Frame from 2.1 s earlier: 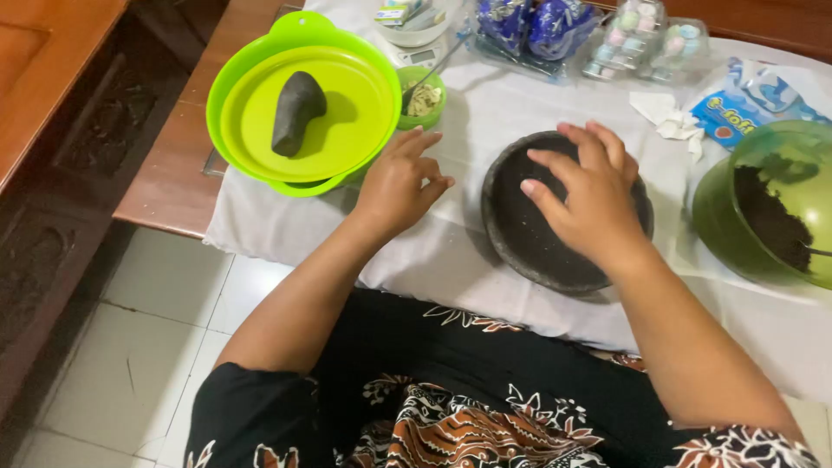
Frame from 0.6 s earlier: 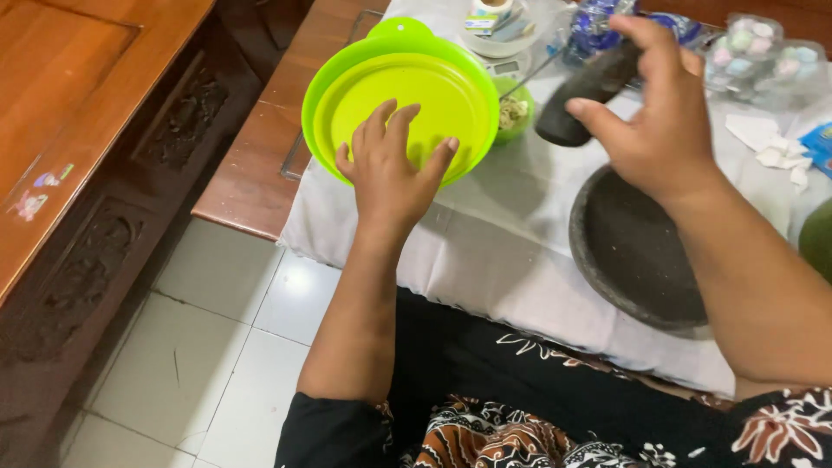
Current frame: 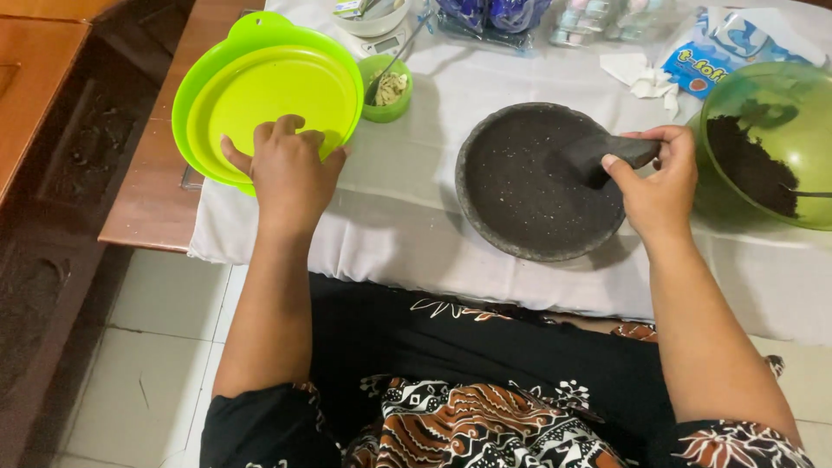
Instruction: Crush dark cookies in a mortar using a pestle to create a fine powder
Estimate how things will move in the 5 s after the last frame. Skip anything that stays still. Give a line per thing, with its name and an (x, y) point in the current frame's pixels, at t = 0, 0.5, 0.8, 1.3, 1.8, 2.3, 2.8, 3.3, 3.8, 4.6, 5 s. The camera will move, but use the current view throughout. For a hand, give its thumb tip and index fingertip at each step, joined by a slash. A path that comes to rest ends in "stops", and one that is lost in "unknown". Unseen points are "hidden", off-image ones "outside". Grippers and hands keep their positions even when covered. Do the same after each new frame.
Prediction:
lime green plastic plate: (274, 110) (267, 114) (271, 124) (386, 100) (585, 102) (630, 119) (719, 107) (774, 109) (797, 114) (830, 115) outside
bright green colander bowl: (266, 104) (266, 104) (266, 104) (266, 104) (266, 104) (283, 91) (426, 81) (532, 84) (562, 82) (575, 61) (599, 55)
pile of dark round cookies: hidden hidden hidden (273, 163) (273, 163) (314, 129) (436, 112) (527, 119) (538, 144) (548, 161) (557, 167)
left hand: (346, 152)/(323, 143) (324, 156)/(313, 145) (326, 155)/(309, 152) (417, 177)/(419, 170) (273, 78)/(186, 34) (221, 137)/(219, 109) (308, 70)/(321, 29) (424, 87)/(449, 9) (462, 108)/(501, 36) (478, 122)/(531, 63) (504, 115)/(552, 72)
right hand: (614, 164)/(650, 137) (620, 178)/(665, 142) (629, 185)/(684, 148) (558, 132)/(490, 124) (638, 158)/(629, 129) (679, 174)/(666, 143) (733, 182)/(751, 144) (737, 197)/(808, 161) (759, 206)/outside (790, 207)/outside (797, 210)/outside

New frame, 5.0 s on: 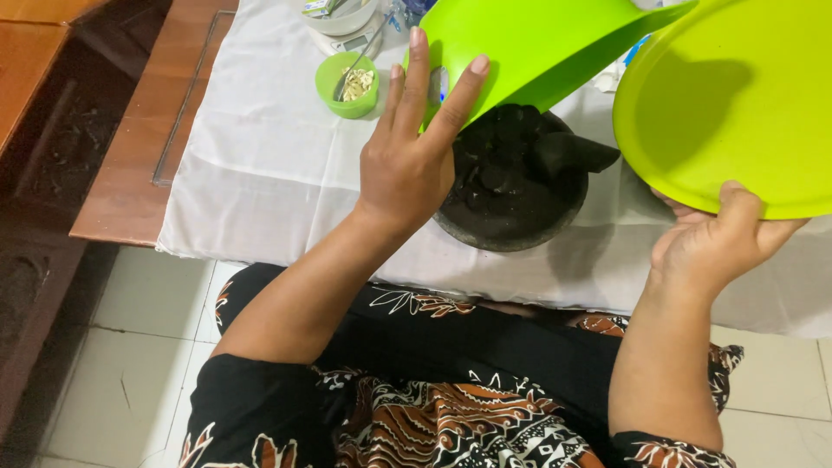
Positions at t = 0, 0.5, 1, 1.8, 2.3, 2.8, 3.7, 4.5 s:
lime green plastic plate: (755, 103) (761, 102) (751, 99) (293, 62) (169, 44) (125, 32) (141, 33) (132, 33)
bright green colander bowl: (526, 45) (527, 37) (419, 59) (292, 74) (160, 49) (120, 33) (143, 30) (135, 30)
pile of dark round cookies: (497, 159) (472, 155) stops
left hand: (444, 108)/(481, 63) (451, 102)/(479, 68) (335, 87)/(284, 15) (249, 122)/(242, 94) (168, 124)/(125, 86) (146, 109)/(111, 88) (160, 99)/(120, 85) (163, 99)/(112, 85)
right hand: (732, 196)/(811, 164) (736, 193)/(813, 165) (759, 203)/(807, 167) (426, 7)/outside outside outside (277, 23)/outside (272, 20)/outside

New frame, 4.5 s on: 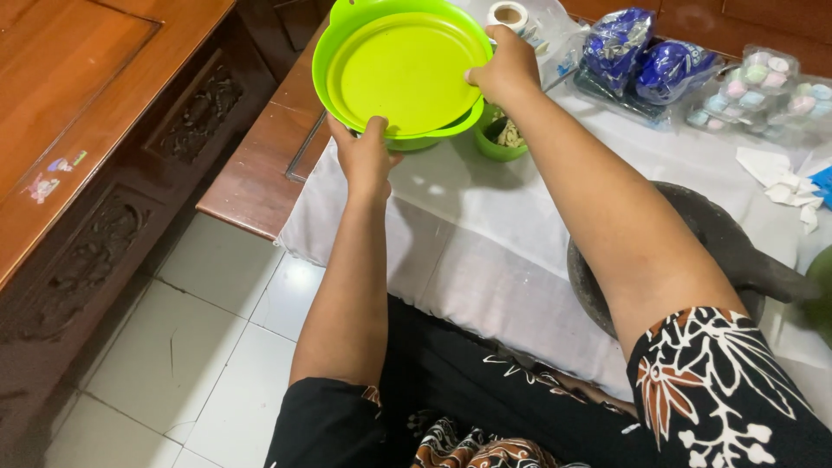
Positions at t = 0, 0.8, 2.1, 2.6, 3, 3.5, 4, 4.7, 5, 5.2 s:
dark stone pestle: (767, 274) (740, 258) (721, 275) (666, 281) (656, 298) (631, 295) (675, 291) (652, 292) (704, 296) (694, 295)
lime green plastic plate: (406, 74) (477, 110) stops
bright green colander bowl: (403, 72) (457, 111) stops
left hand: (379, 124)/(339, 101) (601, 176)/(599, 156) (581, 173)/(621, 171) (585, 177)/(620, 172) (583, 177)/(622, 173) (578, 176)/(621, 174) (574, 174)/(620, 171) stops
right hand: (475, 79)/(490, 29) (733, 283)/(750, 256) (710, 309)/(739, 261) (655, 299)/(666, 262) (652, 319)/(658, 289) (626, 309)/(634, 290) (680, 294)/(685, 281) (642, 303)/(665, 295) (708, 296)/(712, 289) (687, 290)/(692, 293)

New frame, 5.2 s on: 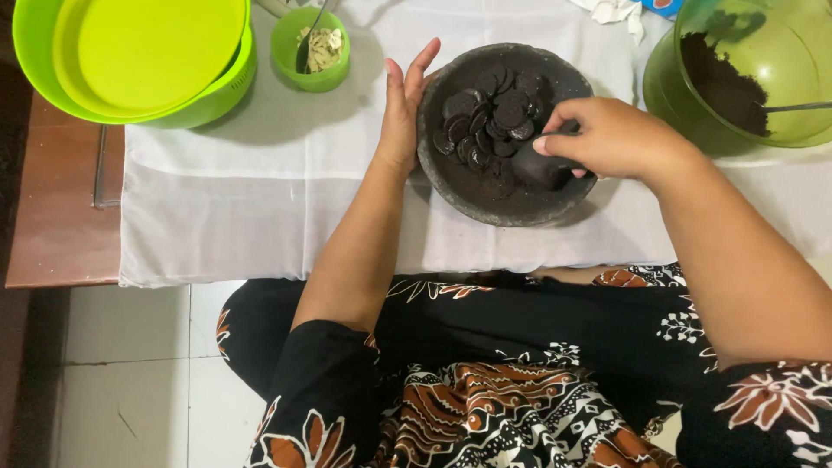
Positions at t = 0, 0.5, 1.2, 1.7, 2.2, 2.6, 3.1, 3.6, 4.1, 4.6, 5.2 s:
dark stone pestle: (549, 157) (510, 166) (509, 164) (514, 155) (527, 160) (515, 179) (517, 131) (511, 155) (519, 161) (495, 169) (523, 157)
right hand: (546, 149)/(553, 149) (508, 176)/(514, 159) (507, 173)/(519, 152) (512, 156)/(519, 136) (520, 163)/(533, 138) (514, 192)/(517, 167) (520, 133)/(527, 111) (506, 158)/(512, 137) (516, 161)/(524, 145) (495, 177)/(514, 159) (522, 156)/(535, 141)

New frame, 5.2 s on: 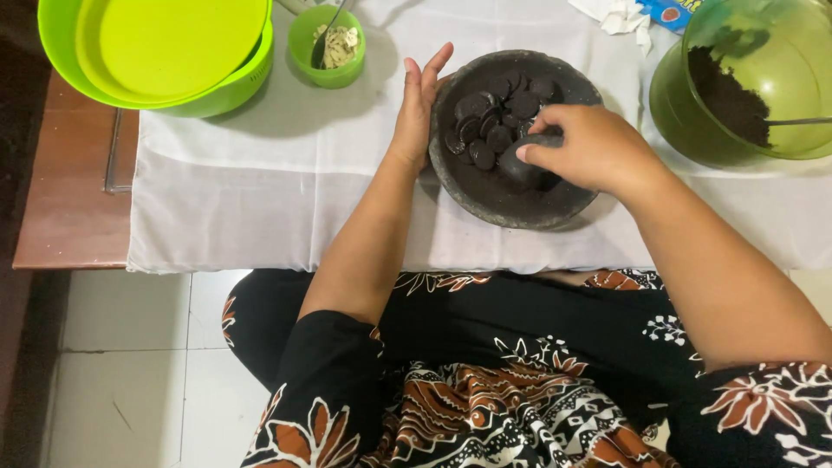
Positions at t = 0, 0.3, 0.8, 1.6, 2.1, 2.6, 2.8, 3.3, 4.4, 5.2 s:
dark stone pestle: (529, 159) (510, 173) (577, 139) (526, 142) (517, 166) (515, 163) (505, 178) (492, 169) (518, 162) (522, 185)
right hand: (529, 157)/(541, 143) (510, 181)/(525, 164) (577, 133)/(584, 125) (528, 144)/(534, 122) (515, 165)/(523, 149) (512, 165)/(518, 144) (506, 183)/(523, 158) (496, 178)/(504, 150) (517, 166)/(524, 144) (524, 194)/(529, 162)

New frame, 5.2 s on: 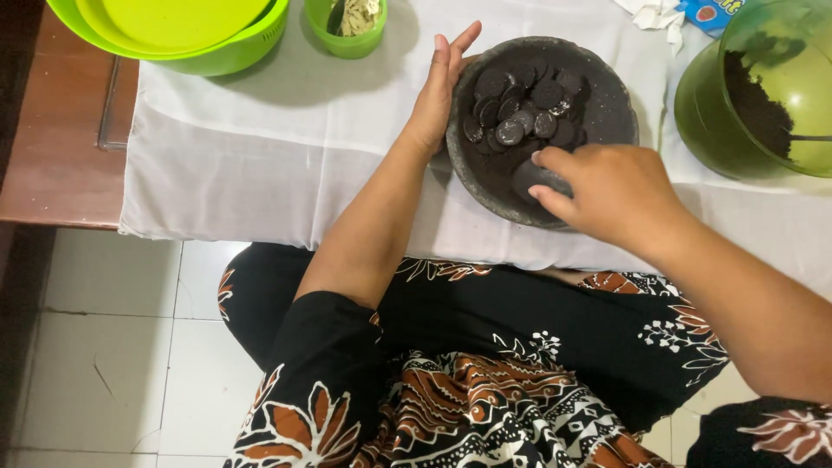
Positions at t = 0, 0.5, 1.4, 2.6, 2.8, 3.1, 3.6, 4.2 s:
dark stone pestle: (541, 181) (543, 109) (546, 163) (531, 146) (519, 160) (532, 158) (523, 137) (521, 143)
right hand: (543, 189)/(550, 158) (549, 108)/(557, 85) (549, 169)/(559, 145) (530, 142)/(534, 133) (520, 166)/(525, 142) (531, 167)/(547, 142) (522, 135)/(530, 119) (517, 144)/(524, 126)

